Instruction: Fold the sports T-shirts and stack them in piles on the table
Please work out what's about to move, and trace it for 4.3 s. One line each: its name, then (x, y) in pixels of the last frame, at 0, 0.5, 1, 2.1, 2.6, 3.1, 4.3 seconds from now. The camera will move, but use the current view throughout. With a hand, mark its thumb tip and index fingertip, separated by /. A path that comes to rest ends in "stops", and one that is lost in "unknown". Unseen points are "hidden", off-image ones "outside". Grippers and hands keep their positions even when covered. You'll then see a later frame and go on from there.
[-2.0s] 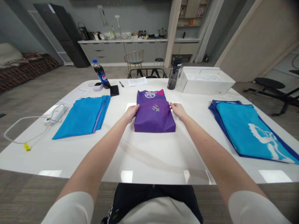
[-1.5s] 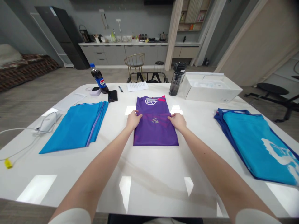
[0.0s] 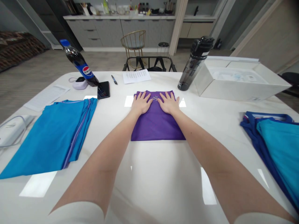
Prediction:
purple sports T-shirt: (156, 118) (158, 117) (158, 117) (158, 129) (158, 138) (164, 211) outside
left hand: (152, 99)/(150, 94) (161, 117)/(157, 108) (156, 115)/(156, 108) (130, 142)/(128, 135) (132, 150)/(131, 150) (127, 198)/(123, 192) (142, 132)/(143, 131)
right hand: (158, 98)/(161, 93) (162, 100)/(165, 95) (162, 123)/(162, 114) (186, 139)/(185, 135) (185, 144)/(185, 146) (198, 197)/(198, 195) (191, 137)/(189, 134)

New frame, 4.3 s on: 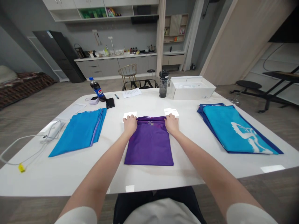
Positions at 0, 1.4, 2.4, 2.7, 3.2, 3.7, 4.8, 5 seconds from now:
purple sports T-shirt: (150, 141) (230, 129) stops
bright blue T-shirt with chest logos: (78, 132) (78, 132) (78, 132) (81, 131) (78, 129) (100, 113) (162, 138) (159, 137)
right hand: (165, 118)/(165, 118) (246, 108)/(254, 102) (123, 129)/(123, 129) (117, 129)/(120, 129) (117, 129)/(120, 130) (153, 118)/(154, 120) (163, 131)/(164, 134) (163, 128)/(164, 130)

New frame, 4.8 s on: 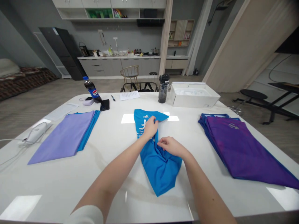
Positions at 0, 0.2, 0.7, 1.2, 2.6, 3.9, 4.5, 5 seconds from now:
bright blue T-shirt with chest logos: (156, 152) (153, 150) (146, 154) (140, 150) (148, 138) (147, 127) (145, 128) (133, 138)
left hand: (156, 120)/(157, 120) (130, 117)/(133, 117) (137, 125)/(137, 122) (95, 125)/(93, 122) (120, 133)/(111, 125) (127, 115)/(129, 111) (153, 139)/(157, 140) (111, 173)/(114, 165)
right hand: (158, 144)/(159, 147) (158, 140)/(160, 142) (150, 156)/(149, 143) (145, 158)/(143, 146) (183, 120)/(187, 117) (157, 114)/(159, 114) (165, 139)/(166, 140) (153, 162)/(154, 151)

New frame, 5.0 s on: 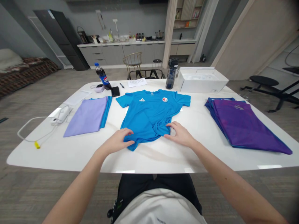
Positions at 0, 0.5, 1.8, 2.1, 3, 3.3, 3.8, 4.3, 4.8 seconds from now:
bright blue T-shirt with chest logos: (149, 115) (152, 118) (157, 119) (155, 125) (157, 130) (157, 132) (157, 132) (157, 132) (160, 130)
left hand: (133, 141)/(133, 137) (132, 149)/(135, 152) (108, 149)/(118, 144) (108, 160)/(117, 159) (132, 158)/(128, 161) (148, 125)/(148, 119) (150, 116)/(147, 109) (149, 95)/(145, 94) (161, 93)/(162, 90)
right hand: (166, 135)/(166, 127) (189, 130)/(189, 130) (225, 146)/(217, 142) (220, 154)/(211, 154) (204, 159)/(204, 158) (173, 125)/(171, 120) (165, 112)/(166, 108) (156, 95)/(158, 93) (183, 96)/(183, 94)

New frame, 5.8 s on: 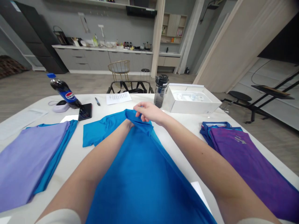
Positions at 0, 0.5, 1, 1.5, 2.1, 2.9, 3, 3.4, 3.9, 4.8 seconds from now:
bright blue T-shirt with chest logos: (140, 165) (133, 162) (129, 164) (134, 172) (130, 178) (126, 183) (125, 176) (128, 167) (131, 176) (126, 161)
left hand: (138, 108)/(142, 114) (130, 129)/(129, 129) (121, 116)/(121, 113) (134, 134)/(134, 126) (142, 166)/(147, 161) (127, 205)/(134, 197) outside/(134, 221) outside (101, 153)/(105, 146) (82, 127)/(80, 129)
right hand: (136, 107)/(138, 110) (140, 113)/(140, 110) (143, 109)/(144, 107) (145, 142)/(144, 134) (160, 207)/(164, 195) outside outside outside outside (109, 117)/(109, 116)

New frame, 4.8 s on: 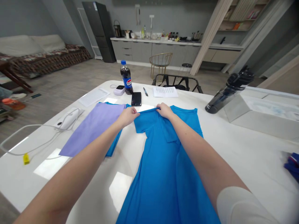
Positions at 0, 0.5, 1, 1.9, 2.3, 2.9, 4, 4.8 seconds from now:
bright blue T-shirt with chest logos: (166, 159) (177, 169) (177, 164) (179, 178) (178, 185) (185, 206) outside (198, 209)
left hand: (140, 114)/(137, 115) (187, 111)/(186, 106) (170, 111)/(169, 111) (182, 134)/(182, 127) (178, 138)/(179, 133) (156, 202)/(148, 199) outside outside
right hand: (157, 110)/(156, 108) (193, 108)/(192, 110) (195, 123)/(196, 125) (188, 142)/(187, 133) (189, 144)/(189, 134) (179, 163)/(173, 155) outside outside

